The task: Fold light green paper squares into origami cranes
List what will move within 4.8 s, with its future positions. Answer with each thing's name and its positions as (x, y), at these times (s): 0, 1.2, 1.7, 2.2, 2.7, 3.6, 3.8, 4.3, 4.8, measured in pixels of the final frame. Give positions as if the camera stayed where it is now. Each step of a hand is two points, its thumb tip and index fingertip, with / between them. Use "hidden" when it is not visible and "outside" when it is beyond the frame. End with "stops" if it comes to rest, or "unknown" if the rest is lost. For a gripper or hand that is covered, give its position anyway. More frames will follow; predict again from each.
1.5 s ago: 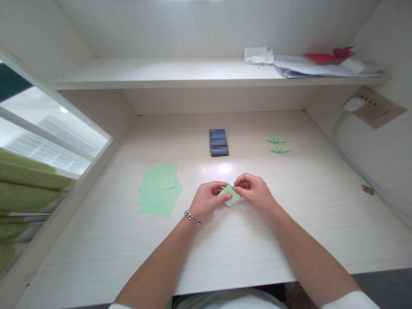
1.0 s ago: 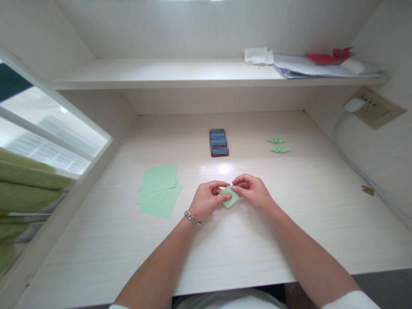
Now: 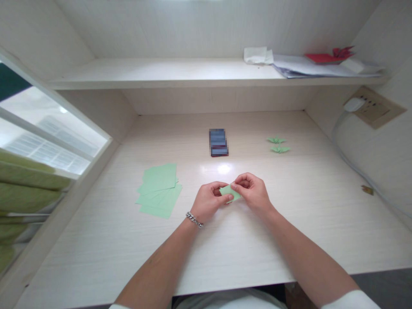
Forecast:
partly folded light green origami paper: (230, 194) (233, 192) (233, 189) (228, 181) (230, 181) (229, 180) stops
left hand: (235, 197)/(231, 189) (228, 186)/(231, 191) (232, 188)/(230, 196) (228, 183)/(225, 191) (228, 185)/(226, 192) (227, 183)/(227, 188) stops
right hand: (232, 186)/(236, 184) (234, 183)/(242, 182) (237, 180)/(243, 177) (232, 186)/(237, 178) (230, 188)/(234, 180) (228, 188)/(234, 175) (230, 187)/(236, 176) (230, 186)/(235, 178) (238, 179)/(240, 174)

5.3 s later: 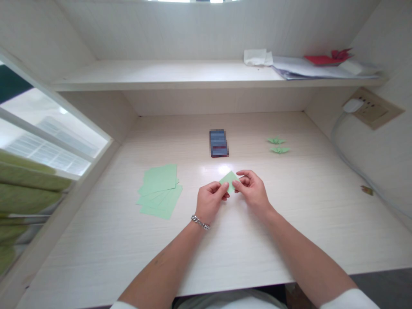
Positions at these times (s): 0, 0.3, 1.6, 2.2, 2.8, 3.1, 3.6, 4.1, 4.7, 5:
partly folded light green origami paper: (230, 182) (230, 184) (229, 183) (234, 189) (233, 188) (233, 188) (233, 189) (231, 192) stops
left hand: (229, 185)/(228, 192) (227, 184)/(229, 187) (225, 181)/(227, 186) (232, 186)/(231, 193) (234, 192)/(231, 187) (236, 193)/(232, 191) (231, 188)/(230, 189) (228, 187)/(225, 187) (228, 190)/(227, 189) (228, 191)/(228, 187)
right hand: (235, 182)/(238, 175) (234, 184)/(235, 178) (235, 182)/(234, 185) (238, 179)/(236, 185) (237, 182)/(236, 179) (237, 181)/(235, 175) (236, 184)/(238, 174) (234, 186)/(234, 185) (233, 189)/(231, 188) (233, 191)/(229, 190)

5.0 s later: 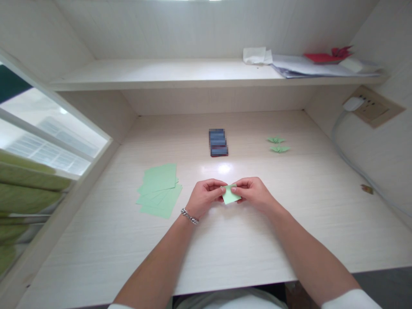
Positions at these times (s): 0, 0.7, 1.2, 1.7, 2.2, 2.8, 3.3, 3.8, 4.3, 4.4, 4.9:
left hand: (227, 190)/(227, 187) (224, 191)/(226, 190) (224, 193)/(229, 191) (223, 188)/(225, 186) (226, 188)/(225, 183) (225, 185)/(224, 182) (224, 184)/(223, 180) (227, 190)/(223, 179) (223, 184)/(222, 179) (224, 184)/(222, 180) (227, 189)/(224, 182)

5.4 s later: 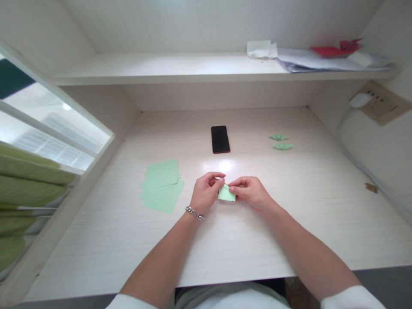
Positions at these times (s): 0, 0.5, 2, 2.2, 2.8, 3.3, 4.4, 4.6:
partly folded light green origami paper: (226, 193) (227, 194) (226, 184) (225, 183) (226, 184) (230, 188) stops
left hand: (226, 181)/(226, 177) (229, 187)/(224, 175) (232, 189)/(226, 178) (230, 188)/(223, 177) (231, 190)/(224, 177) (235, 194)/(228, 179) stops
right hand: (229, 190)/(229, 187) (230, 189)/(229, 187) (230, 185)/(232, 189) (232, 182)/(232, 188) (233, 185)/(235, 189) (234, 182)/(234, 185) (236, 178)/(236, 183) (236, 178)/(236, 183)

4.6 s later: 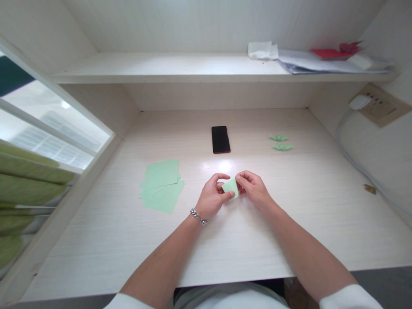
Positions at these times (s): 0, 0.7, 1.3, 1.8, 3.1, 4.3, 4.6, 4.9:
partly folded light green origami paper: (230, 187) (230, 186) (226, 181) (224, 180) (230, 190) stops
left hand: (238, 194)/(230, 180) (236, 192)/(230, 178) (233, 186)/(223, 176) (230, 187)/(221, 176) (232, 190)/(230, 185) (232, 192)/(230, 194) stops
right hand: (236, 178)/(236, 183) (233, 181)/(235, 186) (232, 182)/(234, 188) (231, 186)/(233, 191) (235, 187)/(233, 186) (239, 186)/(237, 183) stops

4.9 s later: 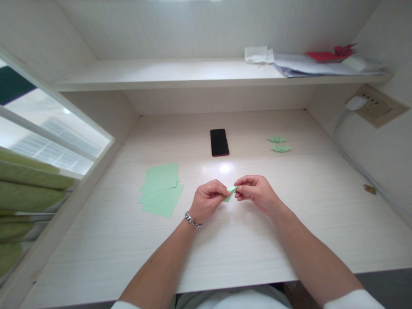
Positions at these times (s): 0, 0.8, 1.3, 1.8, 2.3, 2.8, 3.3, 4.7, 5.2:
left hand: (230, 195)/(230, 197) (230, 195)/(231, 198) (232, 196)/(232, 197) (230, 194)/(231, 192) (226, 198)/(227, 196) (230, 192)/(224, 189) (232, 195)/(226, 184) stops
right hand: (238, 189)/(236, 186) (238, 186)/(235, 186) (234, 190)/(233, 190) (234, 189)/(233, 188) (235, 189)/(234, 187) (232, 190)/(231, 188) (233, 188)/(231, 186) (230, 191)/(229, 193) (231, 188)/(231, 190)

